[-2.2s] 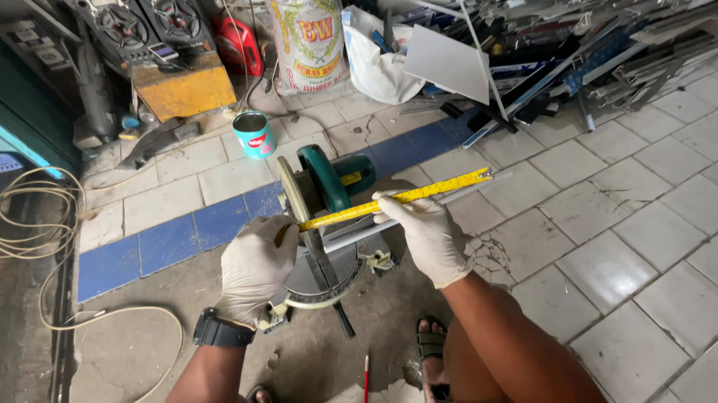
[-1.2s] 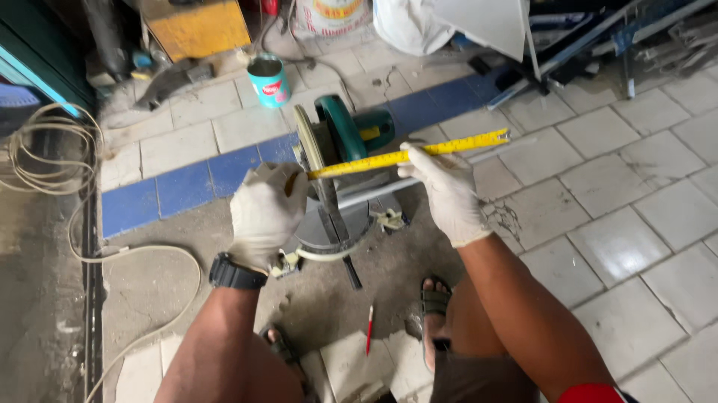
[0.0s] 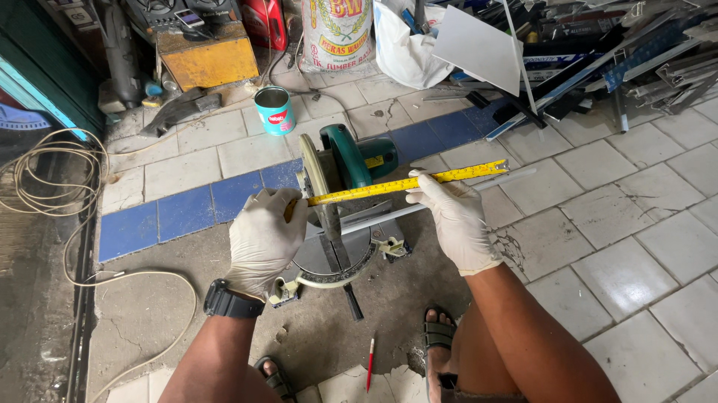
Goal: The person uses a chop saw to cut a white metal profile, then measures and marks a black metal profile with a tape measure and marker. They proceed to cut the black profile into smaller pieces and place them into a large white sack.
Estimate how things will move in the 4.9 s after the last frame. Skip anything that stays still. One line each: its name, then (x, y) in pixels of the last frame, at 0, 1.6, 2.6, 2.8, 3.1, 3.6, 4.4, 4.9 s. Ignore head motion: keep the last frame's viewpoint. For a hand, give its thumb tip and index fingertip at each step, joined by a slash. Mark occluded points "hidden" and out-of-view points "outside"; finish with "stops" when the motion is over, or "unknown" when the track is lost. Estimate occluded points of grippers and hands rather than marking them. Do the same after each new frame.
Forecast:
yellow tape measure: (348, 194) (367, 199) (280, 236) (282, 240) (292, 239) (316, 215) (359, 234) (364, 192)
long white metal profile: (409, 209) (409, 209) (409, 209) (391, 158) (424, 168) (480, 183) (510, 192) (510, 192)
black marker: hidden hidden hidden hidden hidden hidden (555, 186) (504, 191)
left hand: (303, 210)/(298, 206) (340, 207)/(326, 198) (308, 235)/(291, 219) (307, 235)/(292, 216) (313, 240)/(302, 215) (337, 217)/(325, 203) (379, 245)/(375, 210) unknown
right hand: (418, 184)/(420, 179) (419, 190)/(412, 185) (372, 259)/(365, 240) (361, 250)/(350, 225) (369, 249)/(364, 251) (432, 241)/(446, 245) (532, 188)/(520, 179) (502, 273)/(501, 255)

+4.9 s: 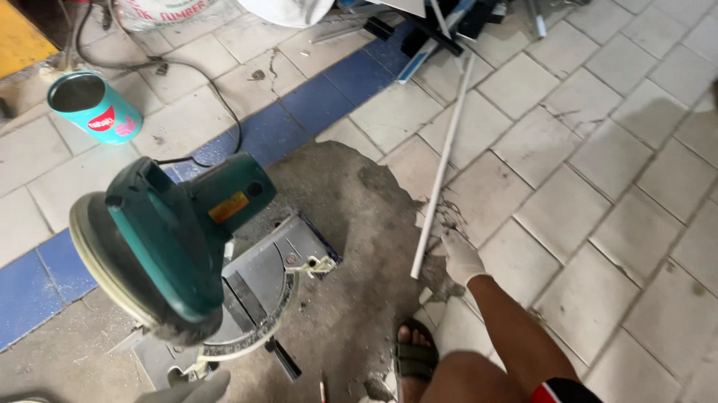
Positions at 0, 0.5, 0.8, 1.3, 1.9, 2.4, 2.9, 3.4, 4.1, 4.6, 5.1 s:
yellow tape measure: (194, 350) (198, 256) (200, 213) (207, 61) (221, 25) outside outside outside outside outside outside
black marker: (434, 204) (401, 186) (388, 180) (260, 66) outside outside outside outside outside outside outside
right hand: (449, 262)/(443, 239) (455, 267)/(447, 263) (391, 195)/(390, 196) (238, 96)/(240, 93) outside outside outside outside outside outside outside

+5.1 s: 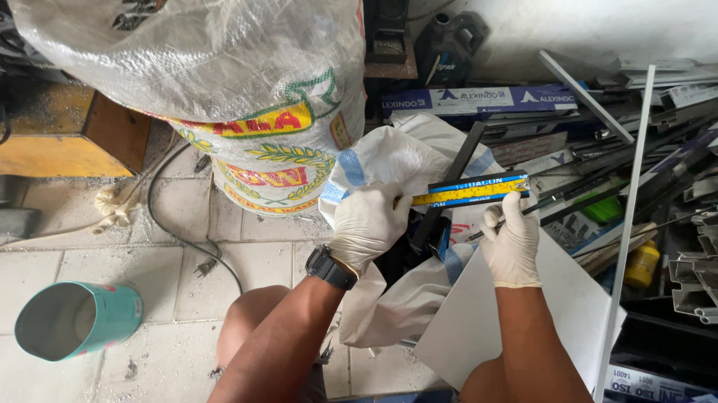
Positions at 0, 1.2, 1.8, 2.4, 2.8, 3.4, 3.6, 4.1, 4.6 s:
yellow tape measure: (438, 197) (432, 200) (409, 215) (326, 235) (330, 299) (381, 240) (401, 217) (412, 227) (408, 222)
black marker: (505, 223) (505, 216) (494, 199) (459, 240) (520, 224) (497, 197) (486, 195) (461, 192) (483, 189)
short black profile with blue film: (477, 190) (469, 191) (448, 211) (301, 198) (303, 269) (312, 274) stops
short black profile with blue film: hidden hidden hidden hidden (475, 235) (440, 217) (458, 206) (440, 232) (469, 235)
left hand: (411, 205)/(401, 205) (409, 207)/(400, 207) (440, 233)/(424, 200) (306, 203)/(309, 214) (301, 274)/(320, 281) (419, 246)/(410, 223) (430, 239)/(425, 213) (449, 257)/(417, 179) (437, 236)/(415, 201)
right hand: (514, 198)/(510, 202) (501, 196)/(499, 200) (465, 203)/(470, 194) (453, 252)/(465, 250) (507, 239)/(494, 230) (480, 204)/(469, 179) (482, 206)/(453, 187) (436, 233)/(429, 212) (465, 224)/(461, 214)

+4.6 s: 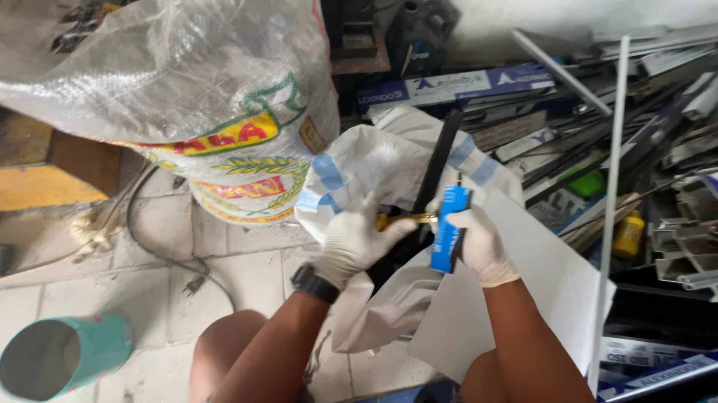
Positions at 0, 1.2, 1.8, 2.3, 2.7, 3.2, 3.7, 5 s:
yellow tape measure: (387, 222) (428, 206) (425, 207) (421, 208) (420, 209) (414, 193) (398, 232) hidden
black marker: (459, 181) hidden hidden hidden hidden (448, 230) hidden hidden
short black profile with blue film: (449, 228) (463, 190) (459, 192) (454, 193) (452, 192) (453, 200) (431, 218) (279, 307)
left hand: (417, 233)/(392, 199) (398, 219)/(394, 223) (395, 217)/(388, 227) (394, 217)/(385, 231) (394, 218)/(386, 229) (398, 203)/(389, 198) (429, 249)/(415, 217) (286, 320)/(269, 313)
right hand: (444, 218)/(439, 207) (484, 204)/(471, 178) (485, 204)/(474, 180) (481, 205)/(469, 179) (480, 204)/(469, 180) (467, 192)/(464, 181) (423, 210)/(452, 204) (374, 242)/(366, 217)

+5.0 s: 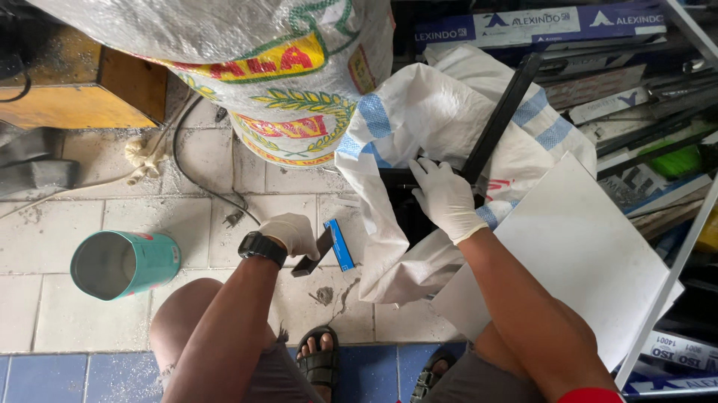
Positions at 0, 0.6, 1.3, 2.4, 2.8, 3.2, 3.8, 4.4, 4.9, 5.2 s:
yellow tape measure: hidden (374, 203) (446, 180) (489, 154) (485, 159) (479, 165) hidden hidden (307, 233) (377, 210)
black marker: hidden hidden (507, 173) (552, 165) (549, 166) (536, 162) (493, 169) hidden hidden hidden
short black profile with blue film: (314, 253) (307, 276) stops
short plain black profile: (402, 177) (473, 164) (481, 177) (538, 138) (525, 140) (499, 139) (449, 153) (296, 270) (270, 255) (270, 255)
short plain black profile: hidden hidden hidden hidden hidden hidden hidden hidden (412, 177) (460, 187)
left hand: (319, 265)/(304, 256) (399, 169)/(410, 179) (479, 189)/(458, 133) (453, 182)/(455, 181) (459, 182)/(460, 182) (467, 171)/(447, 163) (421, 200)/(418, 182) (287, 266)/(280, 252) (341, 215)/(338, 224) (396, 172)/(406, 174)
right hand: (417, 200)/(412, 171) (463, 175)/(469, 157) (477, 200)/(471, 178) (506, 158)/(514, 136) (506, 155)/(513, 136) (495, 162)/(500, 151) (452, 177)/(453, 164) (393, 206)/(390, 195) (417, 198)/(428, 188) (449, 198)/(454, 196)

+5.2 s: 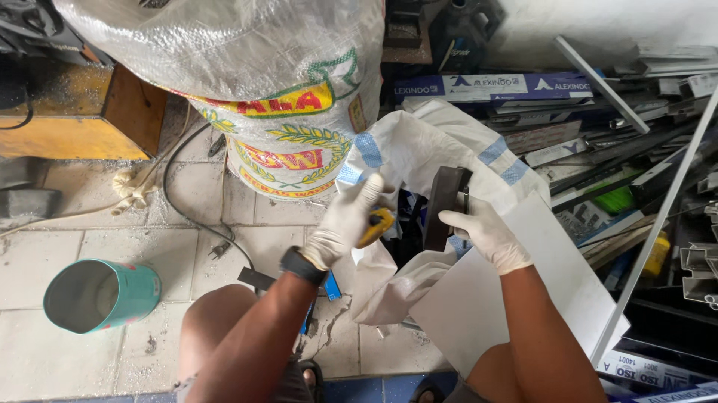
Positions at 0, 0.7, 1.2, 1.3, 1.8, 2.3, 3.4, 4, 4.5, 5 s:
yellow tape measure: (376, 226) (429, 211) (463, 194) (464, 198) (462, 203) (459, 182) hidden hidden hidden hidden
black marker: hidden (496, 242) (517, 198) (514, 199) (520, 201) (507, 201) (464, 274) (434, 266) (344, 308) hidden
short plain black profile: (444, 208) (511, 199) (492, 183) (490, 183) (490, 182) (463, 195) (291, 289) (301, 291) hidden hidden
left hand: (393, 192)/(399, 196) (428, 222)/(416, 210) (434, 218)/(435, 213) (435, 219)/(437, 214) (438, 220)/(441, 224) (445, 196)/(428, 183) (296, 290)/(290, 287) (332, 280)/(324, 283) (373, 219)/(359, 193) (384, 210)/(379, 202)
right hand: (435, 217)/(440, 216) (511, 224)/(504, 197) (478, 206)/(485, 195) (474, 207)/(481, 196) (486, 205)/(492, 192) (462, 201)/(468, 194) (459, 288)/(468, 282) (430, 269)/(432, 240) (323, 323)/(315, 290) (380, 303)/(381, 298)

